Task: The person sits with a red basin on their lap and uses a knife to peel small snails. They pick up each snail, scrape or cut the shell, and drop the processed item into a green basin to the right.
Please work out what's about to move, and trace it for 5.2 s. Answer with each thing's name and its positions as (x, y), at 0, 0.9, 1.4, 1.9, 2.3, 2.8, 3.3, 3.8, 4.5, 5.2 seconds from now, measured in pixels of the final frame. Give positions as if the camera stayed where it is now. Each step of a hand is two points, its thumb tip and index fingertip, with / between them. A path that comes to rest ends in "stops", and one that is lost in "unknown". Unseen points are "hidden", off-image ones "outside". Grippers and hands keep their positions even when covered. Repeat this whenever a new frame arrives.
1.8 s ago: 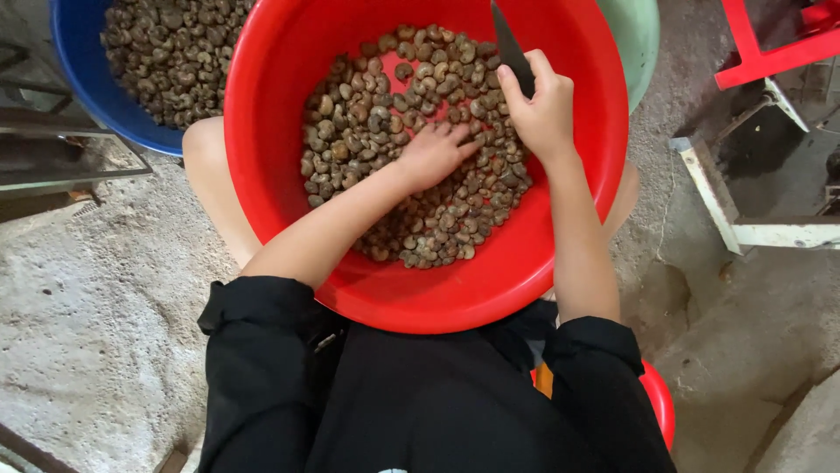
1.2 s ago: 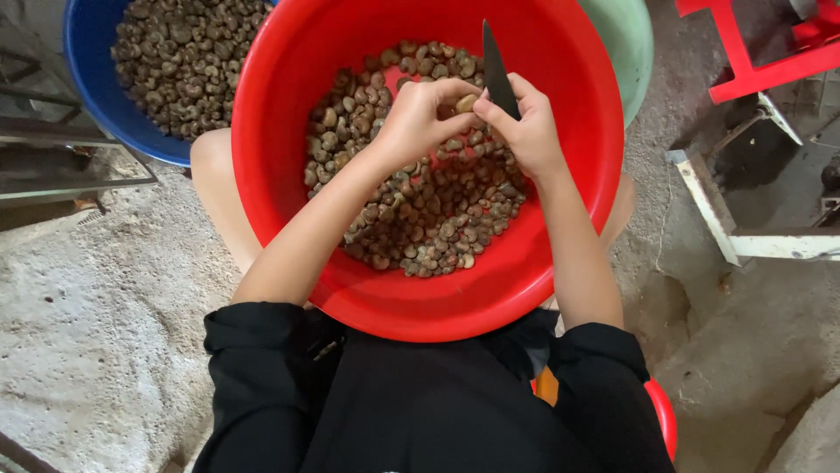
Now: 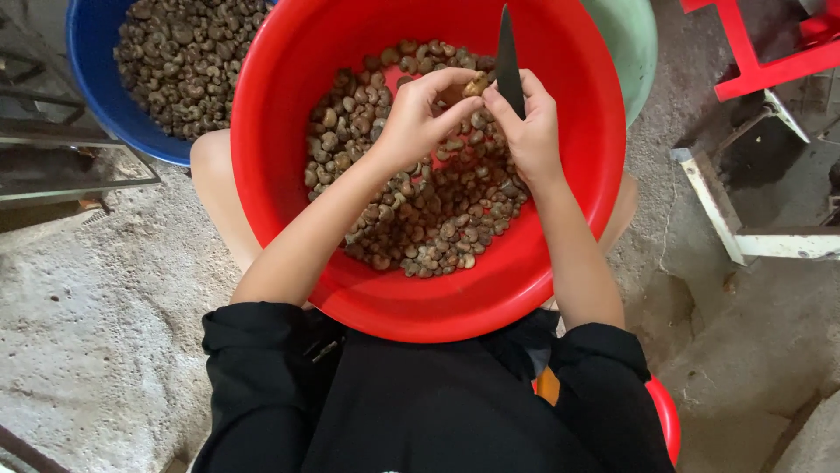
black knife: (509, 63) (504, 74) (505, 72) (503, 70) (500, 69) (508, 74) (500, 83) (505, 75) (498, 83) (494, 87)
left hand: (481, 102)/(483, 78) (458, 77)/(446, 78) (428, 127)/(454, 93) (465, 113)/(459, 114) (469, 94)/(476, 64) (481, 100)/(487, 83) (481, 104)/(486, 98) (474, 90)/(473, 96) (458, 88)/(450, 73) (461, 89)/(457, 78)
right hand: (487, 89)/(493, 93) (507, 84)/(510, 103) (508, 82)/(513, 101) (505, 81)/(514, 100) (482, 92)/(489, 83) (483, 99)/(491, 72) (476, 105)/(486, 84) (484, 96)/(494, 73) (509, 97)/(511, 97) (507, 100)/(510, 100)

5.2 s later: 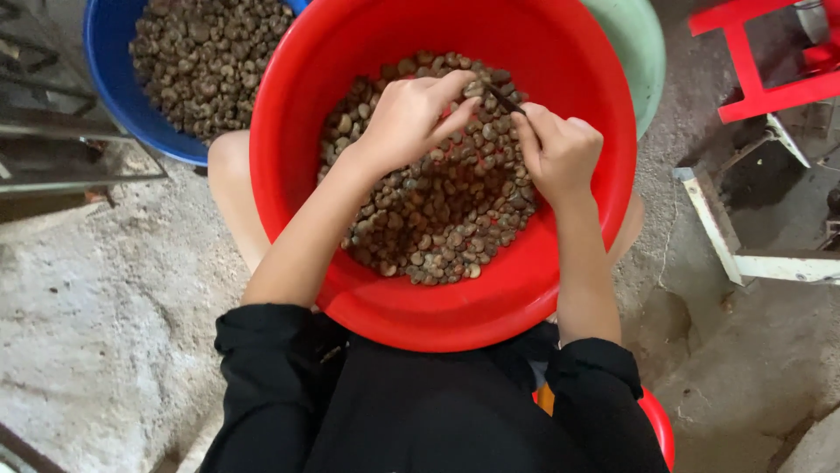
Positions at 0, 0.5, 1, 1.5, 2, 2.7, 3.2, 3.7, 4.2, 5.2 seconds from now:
black knife: (507, 101) (523, 83) (529, 86) (517, 88) (527, 79) (510, 97) (518, 100) (700, 99) (682, 97) (625, 79)
small brown snail: (474, 89) (495, 107) (500, 97) (488, 85) (502, 116) (491, 99) (511, 124) hidden hidden hidden
left hand: (476, 101)/(471, 90) (483, 116)/(487, 94) (491, 108)/(498, 103) (486, 98)/(492, 92) (490, 127)/(494, 108) (491, 113)/(489, 121) (507, 133)/(498, 118) (473, 290)/(486, 272) (459, 156)/(482, 117) (428, 134)/(445, 127)
right hand: (519, 114)/(521, 114) (504, 109)/(505, 112) (507, 104)/(522, 106) (531, 106)/(537, 126) (518, 111)/(516, 119) (519, 108)/(533, 137) (496, 122)/(511, 128) (685, 72)/(734, 70) (676, 75)/(698, 60) (608, 71)/(615, 91)

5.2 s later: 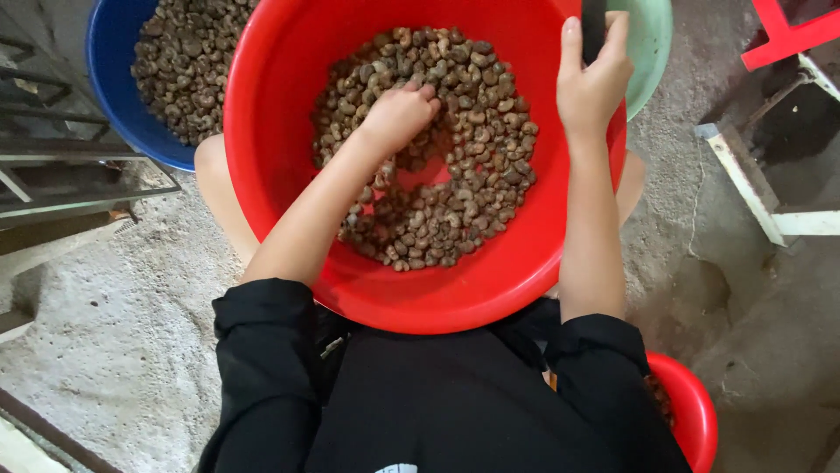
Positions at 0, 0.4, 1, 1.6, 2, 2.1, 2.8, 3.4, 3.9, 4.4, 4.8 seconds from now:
black knife: (593, 26) (483, 59) (460, 56) (467, 66) (472, 62) (468, 58) (471, 65) (471, 43) (471, 58) (455, 61) (461, 78)
small brown snail: hidden (425, 52) (421, 56) (429, 62) (446, 83) (442, 94) (421, 59) (448, 81) (444, 68) (434, 67) (436, 74)
left hand: (410, 116)/(426, 107) (428, 62)/(437, 49) (419, 70)/(430, 65) (427, 78)/(427, 60) (433, 102)/(433, 73) (438, 111)/(438, 81) (424, 75)/(413, 48) (446, 91)/(446, 78) (443, 85)/(428, 100) (432, 82)/(420, 75) (438, 85)/(425, 74)
right hand: (573, 20)/(585, 41) (485, 74)/(489, 80) (469, 76)/(487, 82) (469, 84)/(484, 93) (460, 82)/(467, 86) (451, 84)/(456, 88) (482, 77)/(495, 98) (464, 73)/(456, 79) (480, 75)/(481, 88) (468, 75)/(492, 98) (475, 88)/(484, 101)

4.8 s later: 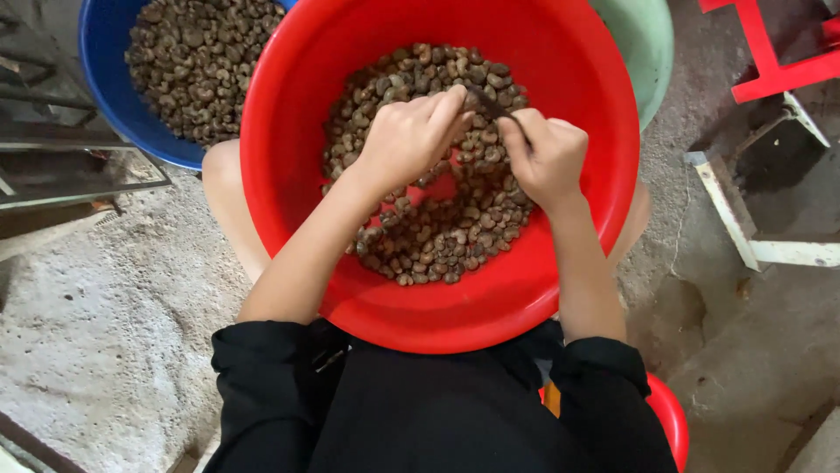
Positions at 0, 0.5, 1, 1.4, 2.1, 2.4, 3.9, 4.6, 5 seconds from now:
black knife: (491, 106) (485, 107) (531, 84) (567, 72) (585, 66) (505, 88) (511, 91) (496, 99) (510, 87)
small brown snail: (470, 102) (465, 102) (484, 112) (531, 85) hidden hidden hidden hidden hidden
small brown snail: hidden hidden hidden hidden hidden (480, 107) (483, 117) (459, 84) (482, 117)
left hand: (470, 113)/(458, 101) (467, 110)/(459, 132) (477, 125)/(474, 116) (479, 128)/(476, 72) (479, 154)/(474, 160) (470, 111)/(485, 112) (478, 133)/(475, 113) (461, 98)/(464, 69) (476, 127)/(484, 108)
right hand: (505, 118)/(511, 130) (496, 121)/(510, 133) (513, 103)/(523, 117) (533, 92)/(545, 95) (557, 73)/(569, 74) (485, 112)/(490, 91) (480, 118)/(490, 122) (506, 114)/(524, 140) (492, 117)/(490, 115)

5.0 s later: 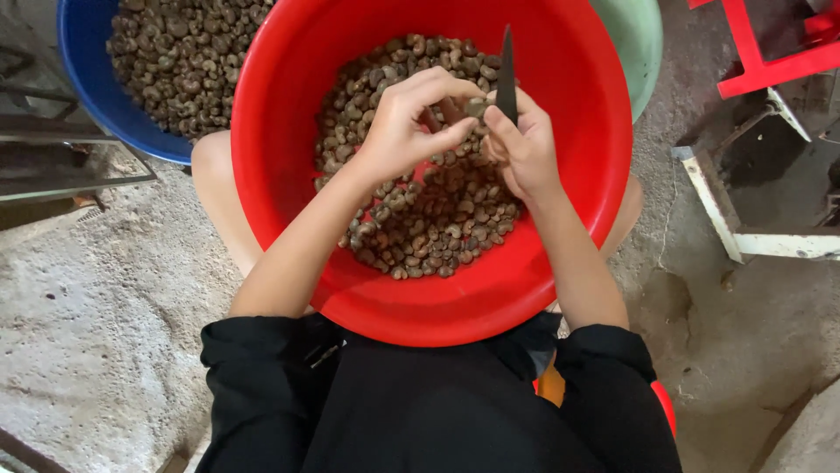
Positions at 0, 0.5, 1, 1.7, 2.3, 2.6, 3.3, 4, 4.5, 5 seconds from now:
black knife: (507, 79) (493, 93) (500, 97) (681, 71) (547, 77) (498, 85) (489, 88) (524, 75) (498, 96) (495, 91)
small brown snail: hidden hidden hidden hidden hidden (444, 68) (457, 77) (478, 97) (472, 89) (465, 81)
left hand: (474, 119)/(482, 99) (474, 123)/(466, 111) (478, 143)/(478, 123) (393, 133)/(393, 149) (428, 145)/(404, 148) (447, 79)/(439, 74) (457, 93)/(452, 67) (478, 112)/(481, 96) (475, 102)/(485, 103) (471, 95)/(447, 113)
right hand: (490, 109)/(487, 107) (504, 107)/(508, 123) (505, 111)/(518, 124) (654, 55)/(676, 51) (525, 90)/(541, 96) (503, 102)/(501, 112) (503, 105)/(508, 123) (493, 104)/(502, 104) (489, 113)/(490, 111) (501, 106)/(498, 102)

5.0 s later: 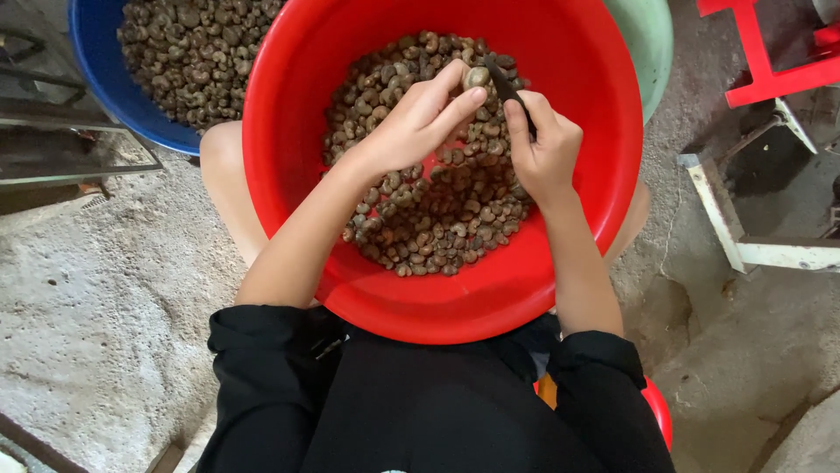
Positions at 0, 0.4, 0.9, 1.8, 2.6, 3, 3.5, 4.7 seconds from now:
black knife: (507, 91) (502, 91) (495, 86) (503, 89) (534, 74) (508, 89) (567, 53) (669, 63)
small brown snail: (478, 79) (475, 78) (473, 85) (476, 95) (492, 112) (485, 88) hidden hidden
left hand: (483, 94)/(459, 111) (479, 93)/(488, 73) (480, 97)/(449, 110) (481, 104)/(452, 123) (498, 130)/(482, 122) (487, 99)/(477, 125) (503, 122)/(507, 126) (479, 217)/(507, 197)
right hand: (512, 106)/(509, 102) (512, 106)/(508, 100) (510, 107)/(509, 109) (514, 104)/(517, 119) (511, 102)/(507, 98) (520, 109)/(517, 118) (568, 74)/(558, 102) (651, 54)/(655, 55)

